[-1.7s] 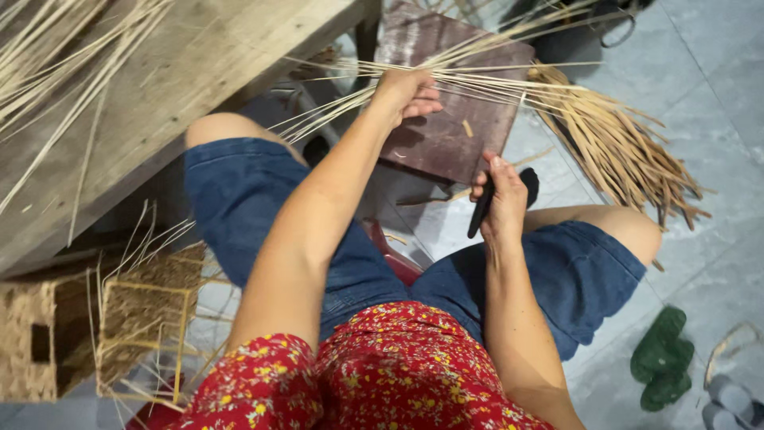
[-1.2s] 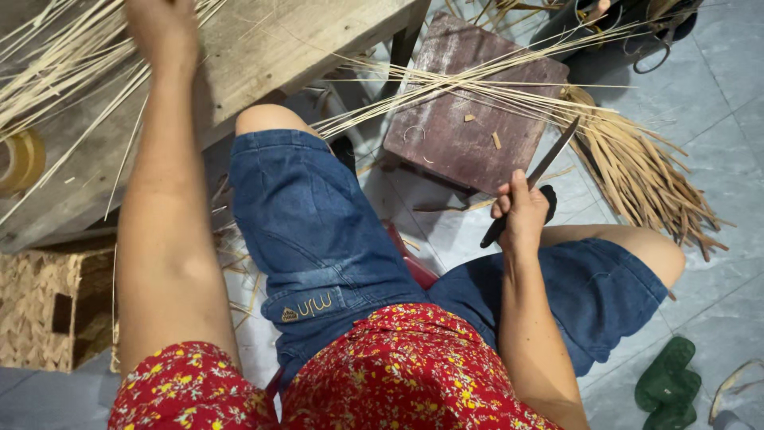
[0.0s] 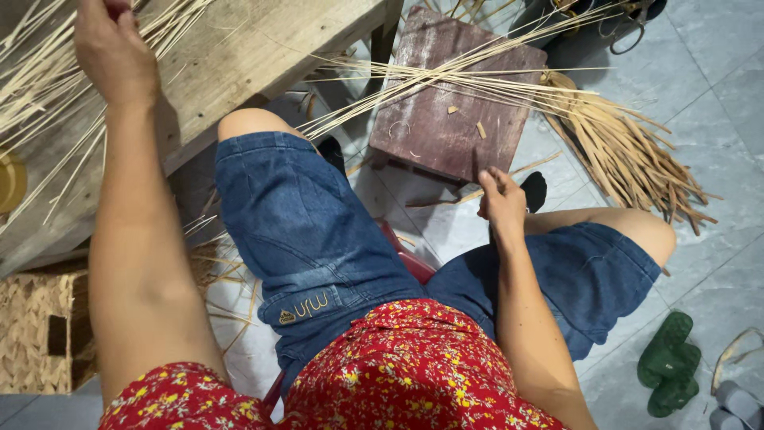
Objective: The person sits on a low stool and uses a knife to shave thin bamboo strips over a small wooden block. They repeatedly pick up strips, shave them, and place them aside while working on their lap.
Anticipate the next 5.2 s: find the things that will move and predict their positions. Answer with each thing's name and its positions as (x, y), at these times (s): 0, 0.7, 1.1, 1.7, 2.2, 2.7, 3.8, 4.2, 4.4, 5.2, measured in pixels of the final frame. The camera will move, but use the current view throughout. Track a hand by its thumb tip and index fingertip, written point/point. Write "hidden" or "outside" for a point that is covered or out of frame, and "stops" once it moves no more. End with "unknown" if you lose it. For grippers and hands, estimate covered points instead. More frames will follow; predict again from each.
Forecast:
black-handled knife: (487, 191) (494, 169) (493, 190) (537, 169) (619, 184) (515, 171) (518, 170) (511, 174) (532, 171) (518, 181)
thin bamboo strip: hidden hidden (454, 171) (481, 162) (415, 159) (414, 148) (463, 150) (502, 160) (503, 158) (520, 172)
left hand: (127, 24)/(119, 8) (265, 135)/(287, 125) (436, 183)/(446, 190) (403, 182)/(411, 191) (349, 171)/(363, 174) (420, 154)/(427, 158) (491, 152)/(494, 156) (480, 158)/(482, 164) (475, 161)/(475, 166) (496, 174)/(503, 172)
right hand: (487, 173)/(484, 174) (493, 167)/(491, 165) (493, 196)/(505, 154) (534, 171)/(545, 148) (622, 174)/(635, 163) (519, 173)/(533, 141) (523, 176)/(540, 142) (513, 179)/(525, 149) (529, 171)/(537, 147) (528, 187)/(536, 157)

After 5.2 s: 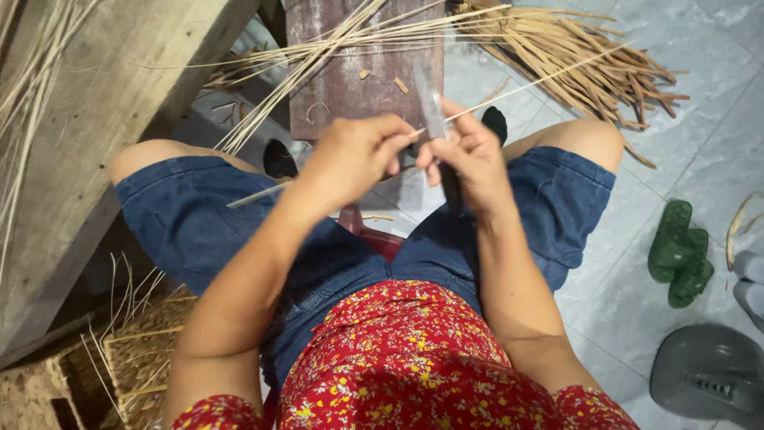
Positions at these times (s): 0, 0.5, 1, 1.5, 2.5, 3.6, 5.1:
black-handled knife: (437, 135) (403, 145) (540, 96) (452, 120) (426, 141) (388, 153) (504, 108)
thin bamboo strip: (430, 127) (488, 97) (536, 86) (475, 85) (466, 90) (463, 78) (461, 101)
left hand: (400, 138)/(409, 133) (376, 149)/(380, 147) (344, 161)/(354, 157) (368, 151)/(371, 150) (375, 153)/(379, 157) (371, 148)/(374, 147) (278, 173)/(288, 173)
right hand: (446, 138)/(446, 105) (409, 149)/(405, 125) (527, 91)/(527, 73) (438, 126)/(435, 101) (428, 146)/(424, 113) (390, 158)/(384, 132) (498, 103)/(509, 79)

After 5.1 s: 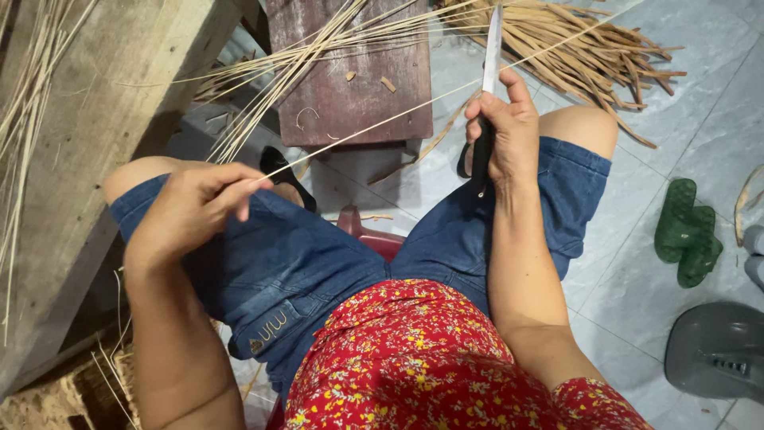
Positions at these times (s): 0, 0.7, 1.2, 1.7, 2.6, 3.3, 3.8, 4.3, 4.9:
black-handled knife: (487, 100) (445, 113) (515, 96) (414, 133) (496, 106) (486, 109) (484, 107) (484, 107) (481, 113)
thin bamboo strip: (442, 97) (314, 169) (237, 205) (268, 206) (282, 43) (310, 75) hidden hidden hidden
left hand: (262, 183)/(273, 182) (317, 170)/(327, 167) (266, 187)/(279, 182) (280, 197)/(295, 196) outside (345, 27)/(345, 19) (357, 39)/(358, 32) (345, 49)/(349, 32) (169, 35)/(163, 38)
right hand: (481, 96)/(490, 71) (441, 112)/(444, 85) (502, 89)/(513, 66) (409, 130)/(406, 101) (498, 92)/(501, 76) (487, 94)/(486, 80) (484, 93)/(483, 80) stops

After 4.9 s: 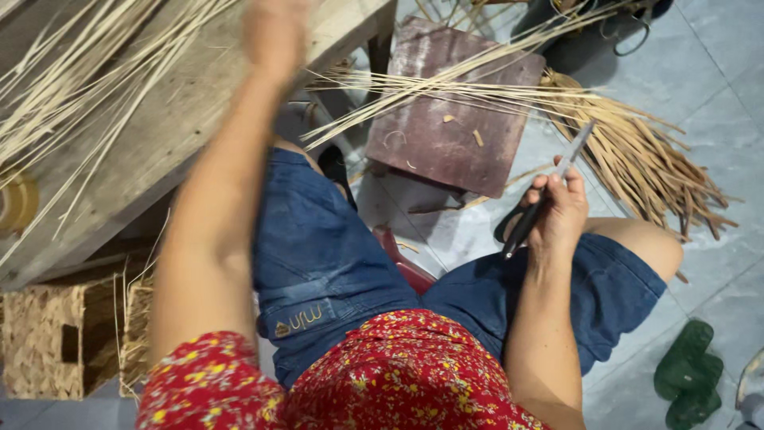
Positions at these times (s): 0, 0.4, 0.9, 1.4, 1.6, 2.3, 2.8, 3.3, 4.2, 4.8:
black-handled knife: (549, 189) (542, 188) (535, 186) (520, 187) (495, 187) (449, 200) (546, 179) (629, 193) (562, 177) (472, 189)
thin bamboo strip: hidden hidden hidden (138, 31) (269, 134) (513, 165) (451, 190) (359, 198) (421, 179) (406, 179)
left hand: (297, 15)/(291, 15) (142, 58)/(140, 46) (134, 45)/(133, 36) (142, 27)/(146, 12) (265, 135)/(276, 117) (384, 238)/(395, 231) (353, 229)/(366, 223) (341, 211)/(355, 209) (346, 201)/(360, 201) (397, 185)/(410, 185)
right hand: (554, 175)/(559, 160) (544, 172)/(548, 159) (538, 171)/(541, 159) (522, 171)/(519, 161) (493, 179)/(489, 168) (448, 202)/(443, 183) (546, 171)/(545, 160) (620, 181)/(625, 173) (562, 171)/(571, 158) (482, 197)/(484, 159)

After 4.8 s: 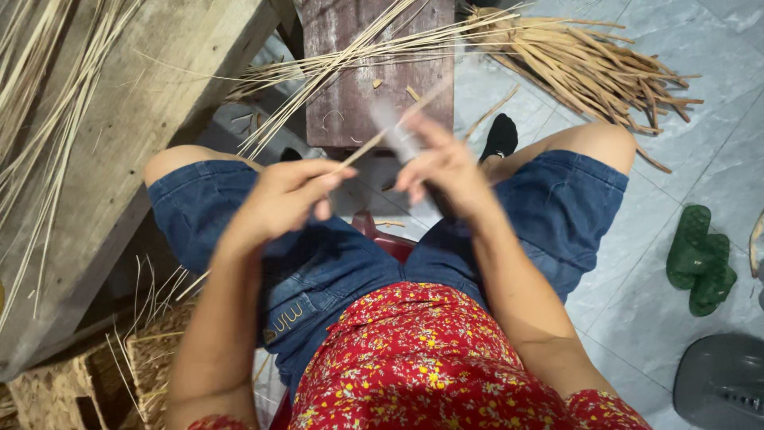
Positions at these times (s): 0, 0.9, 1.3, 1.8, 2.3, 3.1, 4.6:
black-handled knife: (412, 158) (467, 121) (443, 141) (391, 160) (472, 120) (444, 132) (402, 151)
thin bamboo strip: (340, 168) (408, 136) (408, 137) (432, 109) (452, 109) (433, 108) (405, 125)
left hand: (333, 177)/(347, 174) (341, 182)/(350, 184) (368, 166)/(380, 164) (368, 160)/(375, 156) (355, 174)/(364, 169) (362, 159)/(371, 156) (359, 176)/(364, 173)
right hand: (422, 162)/(415, 125) (464, 122)/(464, 101) (446, 143)/(443, 108) (397, 165)/(391, 135) (470, 115)/(474, 95) (435, 127)/(433, 103) (404, 152)/(399, 135)

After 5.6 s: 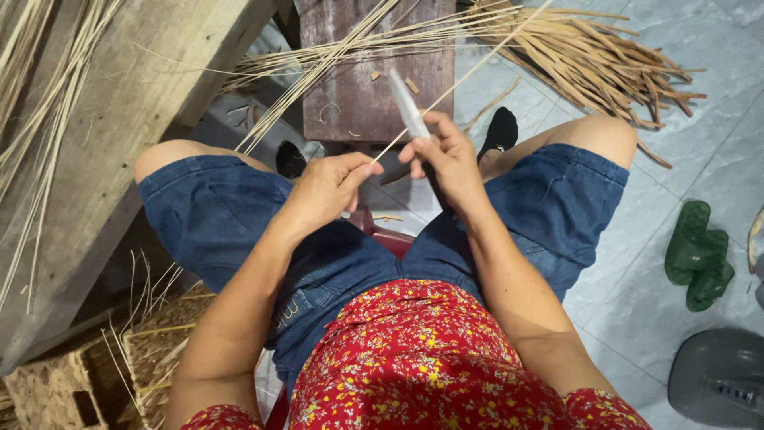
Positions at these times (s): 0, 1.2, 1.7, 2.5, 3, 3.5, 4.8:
black-handled knife: (421, 139) (435, 133) (569, 114) (555, 116) (545, 115) (526, 117) (392, 198)
thin bamboo strip: (412, 127) (349, 165) (165, 138) (336, 63) hidden hidden hidden
left hand: (368, 168)/(374, 168) (324, 182)/(333, 182) (171, 138)/(189, 128) (350, 53)/(350, 43) (251, 19)/(252, 17) (85, 97)/(82, 91) (312, 213)/(317, 212)
right hand: (418, 137)/(416, 118) (432, 131)/(432, 108) (572, 94)/(584, 83) (562, 103)/(567, 89) (551, 98)/(554, 85) (529, 100)/(531, 87) (391, 199)/(370, 165)

